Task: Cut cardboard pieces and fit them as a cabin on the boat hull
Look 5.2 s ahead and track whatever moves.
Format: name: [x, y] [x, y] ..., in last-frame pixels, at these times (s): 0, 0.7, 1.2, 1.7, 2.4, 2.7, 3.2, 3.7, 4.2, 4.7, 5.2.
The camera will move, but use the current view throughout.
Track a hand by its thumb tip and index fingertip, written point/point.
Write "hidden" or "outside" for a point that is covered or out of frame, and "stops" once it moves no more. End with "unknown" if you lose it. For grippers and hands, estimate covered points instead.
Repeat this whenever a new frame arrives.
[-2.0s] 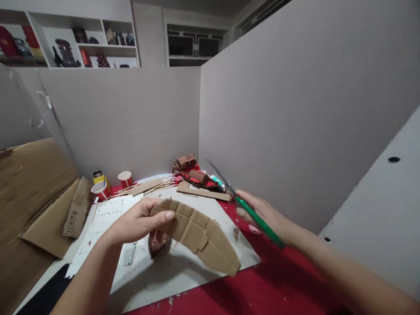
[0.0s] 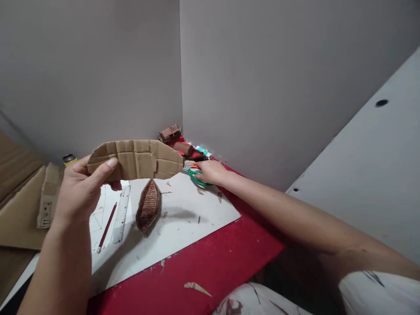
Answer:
creased oval cardboard piece: [136, 159] [137, 159] [140, 161] [143, 164] [163, 167] [168, 163] [188, 184] [190, 163] [185, 172] [171, 195] [172, 210]
brown cardboard boat hull: [149, 207] [149, 207] [149, 207] [149, 207] [149, 207] [149, 207] [149, 206] [150, 206] [176, 213] [182, 221] [182, 221]
thin cardboard scrap: [198, 288] [198, 288] [198, 288] [198, 288] outside hidden hidden hidden hidden hidden hidden
left hand: [118, 163]/[116, 168] [116, 164]/[117, 159] [117, 167]/[117, 167] [118, 169]/[118, 172] [142, 171]/[141, 170] [145, 173]/[143, 172] [170, 194]/[186, 176] [155, 181]/[153, 179] [153, 199]/[155, 200] [152, 179]/[155, 182] [162, 197]/[165, 186]
right hand: [194, 174]/[196, 170] [190, 211]/[192, 191] [175, 200]/[168, 193] [171, 234]/[165, 215] outside/[174, 259] outside [210, 189]/[202, 185] [196, 177]/[197, 182] [189, 186]/[192, 193] [184, 203]/[180, 204] [189, 206]/[182, 205]

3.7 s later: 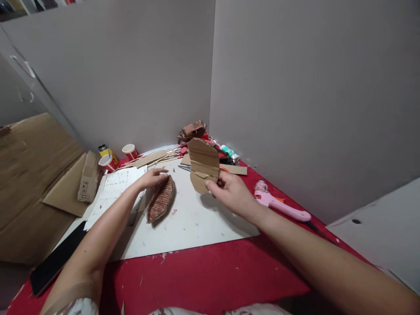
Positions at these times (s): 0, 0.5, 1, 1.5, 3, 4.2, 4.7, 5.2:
creased oval cardboard piece: [203, 165] [197, 173] [181, 194] [179, 208] [181, 208] [183, 210] stops
brown cardboard boat hull: [161, 199] [184, 211] [187, 220] [187, 220] [197, 223] [194, 226] [190, 228] [189, 226]
left hand: [169, 176]/[168, 174] [165, 194]/[167, 194] [162, 176]/[166, 179] [169, 195]/[175, 184] [176, 211]/[181, 197] [172, 214]/[179, 192] [175, 204]/[177, 194] [176, 203]/[177, 199]
right hand: [207, 181]/[208, 186] [198, 189]/[201, 196] [192, 204]/[188, 203] [198, 207]/[191, 204] [196, 212]/[187, 208] [197, 217]/[190, 212] [197, 214]/[189, 211] [197, 209]/[184, 207]

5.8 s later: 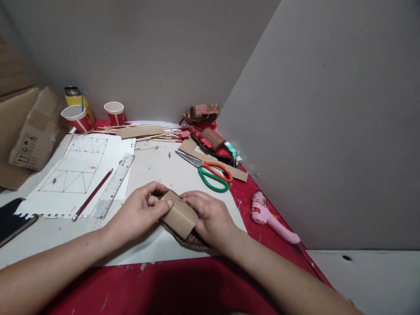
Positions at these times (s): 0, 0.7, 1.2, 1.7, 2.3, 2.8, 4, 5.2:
creased oval cardboard piece: [178, 214] [179, 211] [198, 190] [191, 178] [203, 200] [203, 204] [169, 204] [174, 215]
brown cardboard boat hull: [185, 235] [188, 232] [191, 208] [181, 194] [183, 208] [185, 209] [171, 213] [179, 222]
left hand: [174, 200]/[171, 197] [176, 198]/[170, 191] [170, 174]/[179, 173] [175, 163]/[193, 170] [181, 172]/[193, 176] [182, 172]/[192, 178] [178, 168]/[200, 205] [179, 173]/[201, 226]
right hand: [192, 211]/[178, 207] [191, 213]/[181, 209] [205, 195]/[205, 195] [204, 201]/[205, 183] [204, 192]/[200, 176] [203, 196]/[199, 177] [210, 184]/[201, 168] [229, 249]/[202, 159]

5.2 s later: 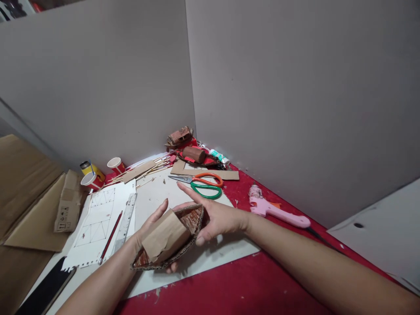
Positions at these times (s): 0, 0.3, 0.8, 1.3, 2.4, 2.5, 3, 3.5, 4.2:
creased oval cardboard piece: [165, 236] [167, 233] [177, 191] [172, 187] [194, 208] [194, 208] [194, 210] [194, 206] [164, 198]
brown cardboard boat hull: [171, 242] [172, 239] [177, 201] [174, 199] [186, 215] [186, 216] [184, 215] [184, 216] [162, 217]
left hand: [167, 200]/[190, 240] [167, 198]/[189, 244] [162, 196]/[172, 199] [169, 207]/[173, 203] [182, 220]/[186, 207] [182, 220]/[185, 207] [183, 218]/[185, 209] [172, 213]/[179, 200] [156, 193]/[177, 196]
right hand: [203, 252]/[180, 183] [199, 246]/[177, 185] [195, 198]/[193, 166] [189, 205]/[192, 168] [191, 215]/[177, 188] [191, 215]/[177, 189] [193, 217]/[177, 190] [193, 228]/[182, 178] [190, 204]/[183, 180]

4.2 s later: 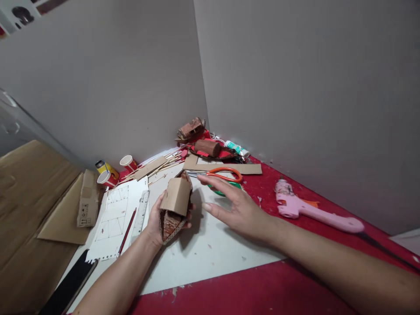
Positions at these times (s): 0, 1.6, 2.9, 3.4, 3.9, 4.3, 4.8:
creased oval cardboard piece: [176, 196] [192, 198] [203, 226] [198, 225] [199, 224] [201, 225] [205, 231]
brown cardboard boat hull: [175, 215] hidden [210, 239] [208, 239] [208, 238] [211, 238] [212, 244]
right hand: [204, 203]/[196, 177] [194, 217]/[195, 209] [225, 221]/[211, 209] [221, 213]/[214, 215] [223, 212]/[219, 216] [221, 213]/[214, 216] [221, 222]/[211, 219]

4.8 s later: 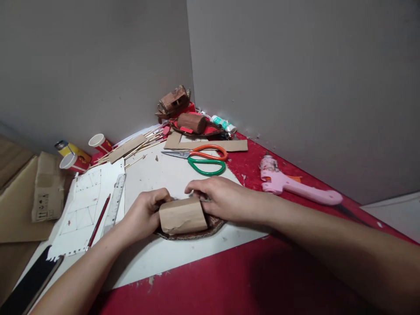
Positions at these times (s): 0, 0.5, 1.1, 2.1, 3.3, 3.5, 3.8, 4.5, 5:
creased oval cardboard piece: [183, 216] [189, 220] [176, 203] [179, 207] [175, 209] [175, 207] [176, 207] [176, 207] [175, 203]
brown cardboard boat hull: [190, 229] [192, 237] [175, 220] [180, 223] [175, 225] [177, 224] [177, 224] [177, 224] [178, 218]
left hand: [162, 214]/[169, 214] [166, 221]/[178, 227] [154, 211]/[168, 213] [160, 210]/[170, 203] [158, 208]/[162, 210] [159, 206]/[169, 200] [159, 210]/[170, 213] [160, 210]/[172, 213] [158, 210]/[171, 209]
right hand: [201, 204]/[190, 202] [202, 206]/[195, 209] [182, 226]/[183, 220] [191, 221]/[195, 232] [177, 219]/[199, 221] [179, 220]/[199, 220] [179, 220]/[197, 219] [186, 225]/[194, 222] [181, 228]/[179, 214]

